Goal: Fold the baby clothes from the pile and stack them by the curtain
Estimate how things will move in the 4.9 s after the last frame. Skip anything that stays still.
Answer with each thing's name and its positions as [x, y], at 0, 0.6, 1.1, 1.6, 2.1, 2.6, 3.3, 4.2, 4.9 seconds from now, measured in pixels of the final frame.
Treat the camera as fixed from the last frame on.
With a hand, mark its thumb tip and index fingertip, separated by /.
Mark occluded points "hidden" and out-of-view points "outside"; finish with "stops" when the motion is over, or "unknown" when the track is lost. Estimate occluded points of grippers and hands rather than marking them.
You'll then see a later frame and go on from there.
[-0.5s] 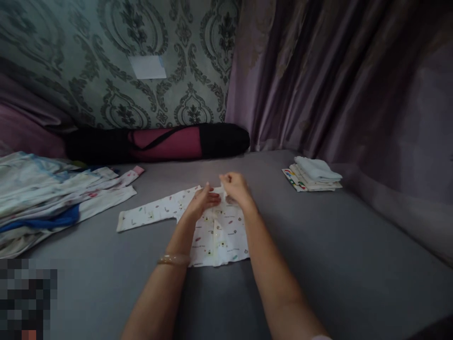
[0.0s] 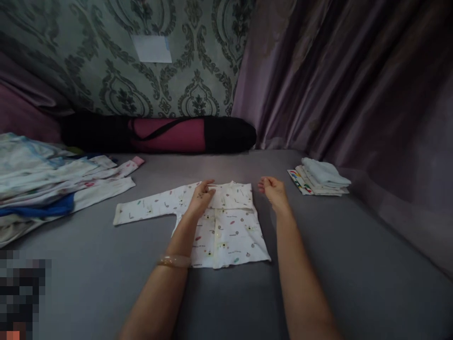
left hand: [215, 190]/[215, 181] [213, 190]/[211, 180] [224, 197]/[218, 187] [225, 197]/[213, 186] [223, 195]/[209, 187] [209, 191]/[207, 184] [126, 206]/[123, 211] [125, 202]/[125, 208] [115, 202]/[119, 206]
right hand: [265, 178]/[259, 177] [223, 198]/[225, 188] [227, 200]/[227, 188] [243, 198]/[246, 186] [243, 196]/[250, 185] [230, 199]/[234, 188] [201, 206]/[208, 191] [174, 200]/[181, 187] [173, 202]/[179, 188]

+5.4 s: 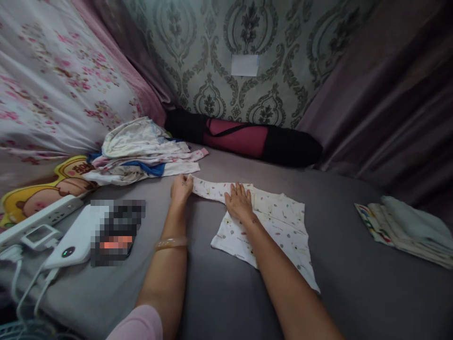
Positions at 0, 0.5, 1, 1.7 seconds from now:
left hand: [192, 177]/[190, 182] [197, 174]/[196, 179] [214, 164]/[210, 170] [236, 166]/[229, 172]

